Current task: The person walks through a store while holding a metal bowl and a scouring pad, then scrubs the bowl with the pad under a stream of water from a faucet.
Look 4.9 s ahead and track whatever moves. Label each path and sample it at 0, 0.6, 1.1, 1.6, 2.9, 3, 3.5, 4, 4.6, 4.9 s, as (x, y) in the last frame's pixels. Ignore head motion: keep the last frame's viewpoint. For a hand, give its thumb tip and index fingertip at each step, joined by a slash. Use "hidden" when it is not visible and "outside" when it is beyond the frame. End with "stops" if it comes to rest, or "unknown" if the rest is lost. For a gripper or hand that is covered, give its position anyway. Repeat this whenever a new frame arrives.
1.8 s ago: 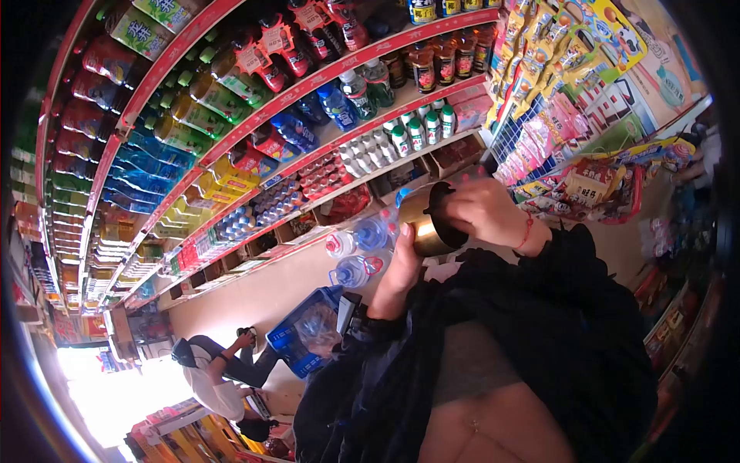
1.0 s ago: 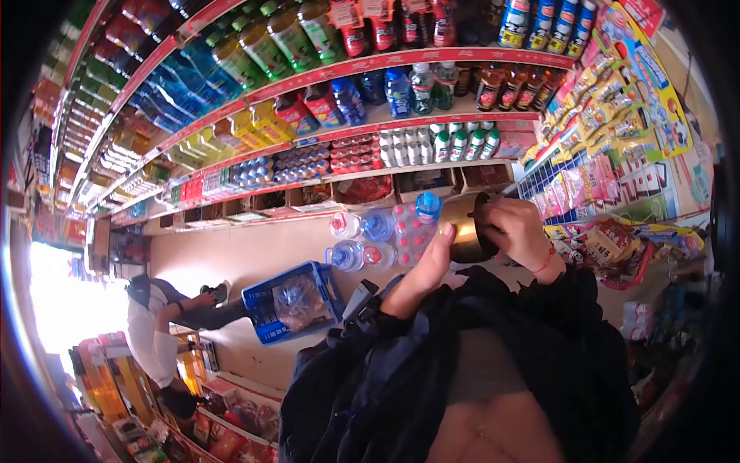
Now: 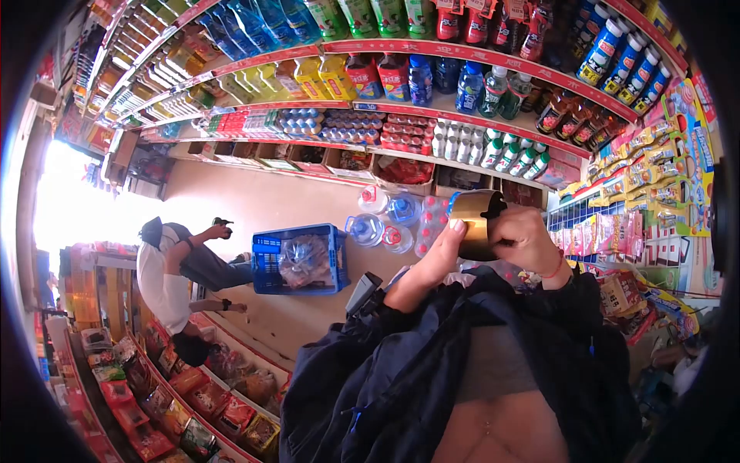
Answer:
gold metal bowl: (476, 223) (480, 225) (472, 235) (459, 232) (482, 215) (485, 218) (488, 219) (502, 230) (523, 243) (532, 241)
steel wool scouring pad: hidden hidden (489, 234) (545, 218) (501, 232) (506, 240) (513, 244) (525, 241) (532, 261) (536, 271)
left hand: (455, 218)/(477, 214) (459, 224)/(484, 223) (439, 224)/(473, 205) (411, 206)/(464, 193) (470, 224)/(474, 186) (476, 229)/(478, 186) (477, 231)/(478, 185) (495, 269)/(492, 190) (500, 260)/(526, 231) (515, 264)/(519, 208)
right hand: (496, 245)/(495, 237) (498, 229)/(503, 221) (500, 252)/(500, 242) (571, 220)/(559, 198) (497, 235)/(498, 223) (500, 242)/(500, 227) (507, 245)/(504, 230) (532, 218)/(518, 215) (536, 251)/(525, 230) (522, 279)/(530, 258)

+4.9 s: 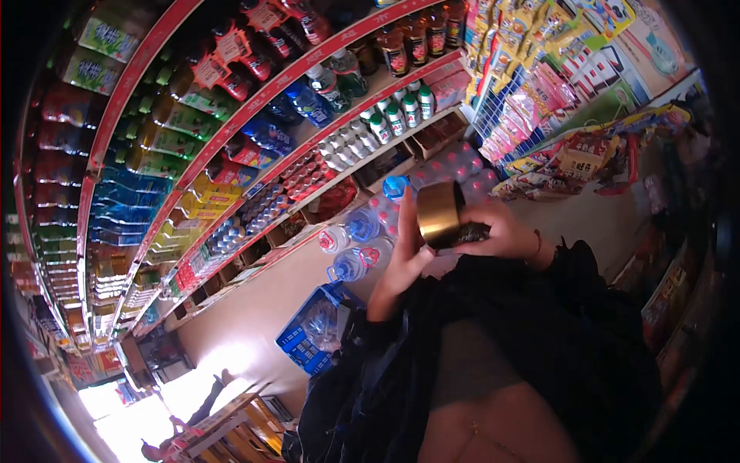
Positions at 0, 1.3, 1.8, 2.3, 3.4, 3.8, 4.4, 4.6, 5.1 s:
gold metal bowl: (442, 214) (487, 247) (478, 241) (483, 235) (482, 220) (466, 193) (462, 209) (459, 216) (441, 204)
steel wool scouring pad: (471, 233) (509, 267) (502, 257) (507, 223) (499, 210) (495, 206) (493, 208) (490, 210) (479, 217)
left hand: (436, 255)/(409, 191) (479, 287)/(484, 220) (480, 277)/(479, 224) (465, 265)/(485, 240) (473, 252)/(468, 199) (468, 237)/(436, 171) (467, 247)/(439, 186) (466, 250)/(438, 194) (432, 222)/(415, 179)
right hand: (463, 250)/(455, 226) (509, 259)/(493, 241) (505, 244)/(489, 233) (501, 232)/(484, 213) (505, 204)/(482, 200) (484, 219)/(475, 193) (493, 210)/(466, 193) (486, 226)/(461, 207) (470, 236)/(457, 214)

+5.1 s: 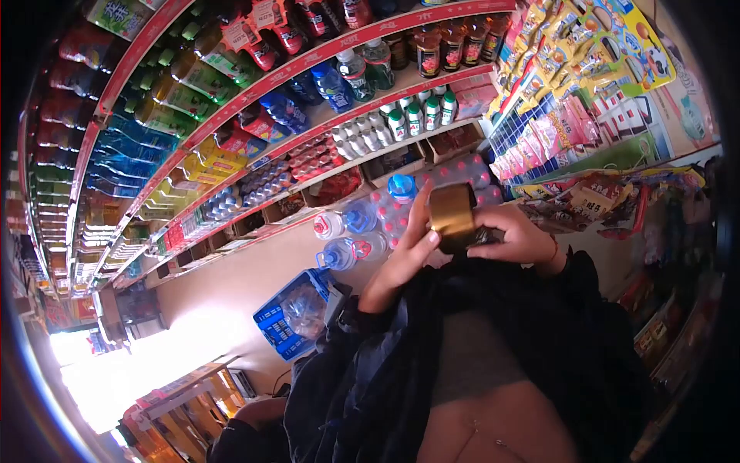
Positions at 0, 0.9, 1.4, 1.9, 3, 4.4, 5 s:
gold metal bowl: (452, 216) (441, 233) (434, 227) (445, 221) (428, 235) (444, 218) (423, 218)
steel wool scouring pad: (487, 236) (481, 237) hidden hidden (467, 244) hidden (464, 231)
left hand: (440, 233)/(430, 185) (448, 278)/(426, 209) (445, 267)/(425, 216) (452, 258)/(436, 223) (436, 250)/(417, 192) (449, 257)/(444, 220) (425, 237)/(397, 181)
right hand: (475, 254)/(466, 229) (479, 252)/(454, 239) (458, 227)/(438, 200) (470, 194)/(452, 189) (457, 266)/(450, 238) (466, 202)/(445, 191) (454, 251)/(446, 221)

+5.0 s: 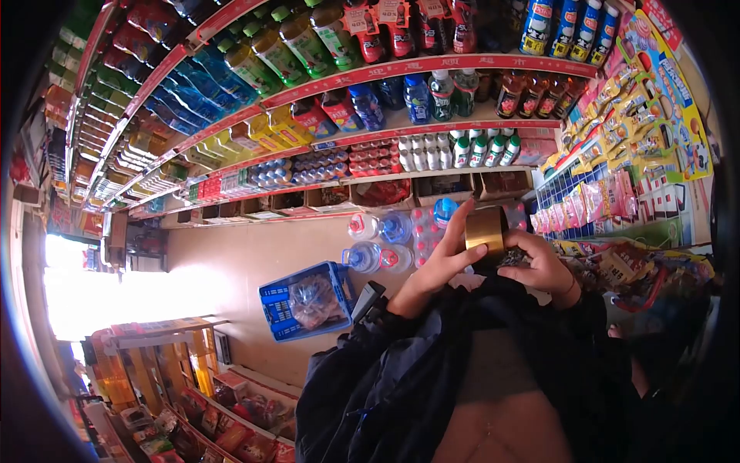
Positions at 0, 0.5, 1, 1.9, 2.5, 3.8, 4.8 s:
gold metal bowl: (486, 237) (505, 241) (501, 245) (485, 242) (452, 250) (422, 213) (504, 259)
steel wool scouring pad: (515, 259) (533, 240) (527, 244) (541, 222) (545, 240) (563, 276) hidden
left hand: (486, 253)/(469, 199) (503, 282)/(495, 217) (498, 286)/(495, 230) (486, 276)/(475, 224) (398, 225)/(461, 209) (409, 207)/(422, 200) (496, 233)/(512, 242)
right hand: (501, 274)/(502, 246) (532, 251)/(520, 231) (529, 248)/(518, 231) (560, 225)/(547, 204) (555, 259)/(556, 230) (577, 281)/(566, 267) (518, 275)/(516, 260)

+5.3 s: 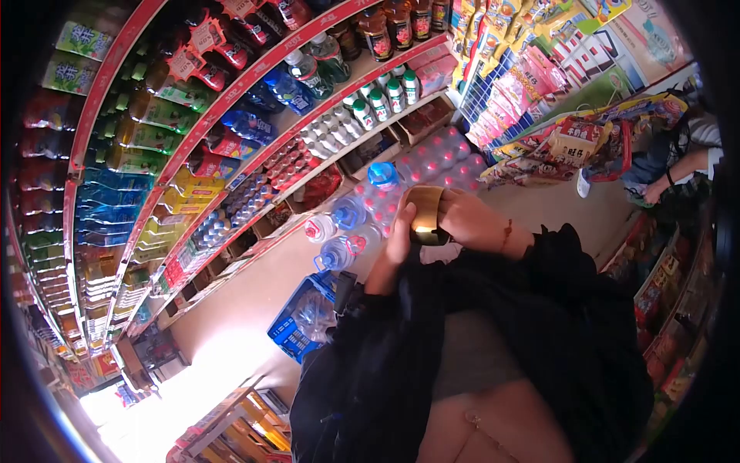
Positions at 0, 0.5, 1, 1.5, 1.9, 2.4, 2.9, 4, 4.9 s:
gold metal bowl: (425, 215) (410, 207) (415, 210) (411, 208) (415, 204) (398, 209) (390, 210) (387, 221) (379, 228)
left hand: (409, 204)/(421, 187) (391, 199)/(406, 179) (397, 188)/(422, 189) (391, 196)/(405, 180) (393, 200)/(404, 187) (376, 206)/(381, 189) (365, 212)/(371, 193) (354, 228)/(368, 210) (346, 232)/(365, 216)
right hand: (443, 227)/(432, 216) (434, 232)/(425, 225) (438, 216)/(426, 207) (432, 230)/(418, 217) (425, 204)/(414, 191) (422, 212)/(404, 208) (415, 212)/(395, 206) (397, 228)/(387, 225) (383, 223)/(375, 223)

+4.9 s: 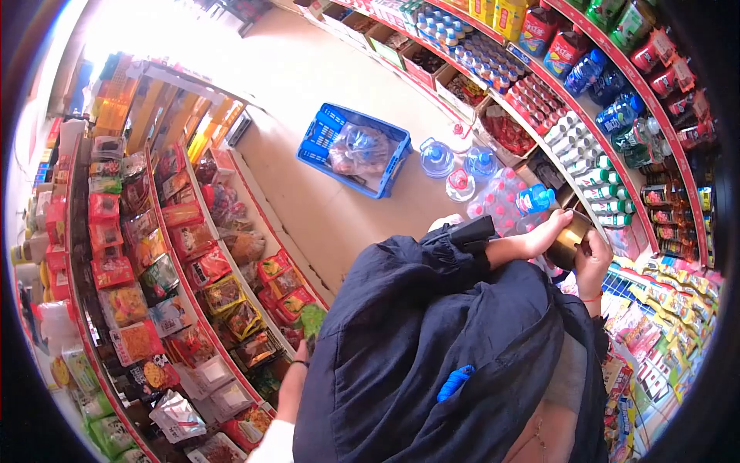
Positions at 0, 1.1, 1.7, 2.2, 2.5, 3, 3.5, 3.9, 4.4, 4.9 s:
gold metal bowl: (570, 240) (586, 253) (592, 260) (593, 254) (595, 252) (586, 218) (602, 265) (589, 309) (578, 313) (573, 303)
steel wool scouring pad: hidden hidden hidden hidden hidden (613, 283) (609, 306) (590, 328) (573, 327) hidden
left hand: (567, 209)/(572, 221) (592, 226)/(592, 233) (600, 237)/(600, 247) (598, 230)/(602, 245) (601, 223)/(605, 248) (587, 178)/(599, 206) (617, 234)/(610, 260) (608, 296)/(595, 313) (598, 299)/(584, 317) (595, 279)/(583, 302)
right hand: (579, 244)/(582, 238) (595, 259)/(602, 252) (595, 272)/(602, 263) (593, 274)/(598, 264) (602, 261)/(610, 253) (615, 294)/(621, 288) (609, 323)/(616, 313) (581, 331)/(591, 330) (566, 329)/(574, 329) (578, 316)/(585, 315)

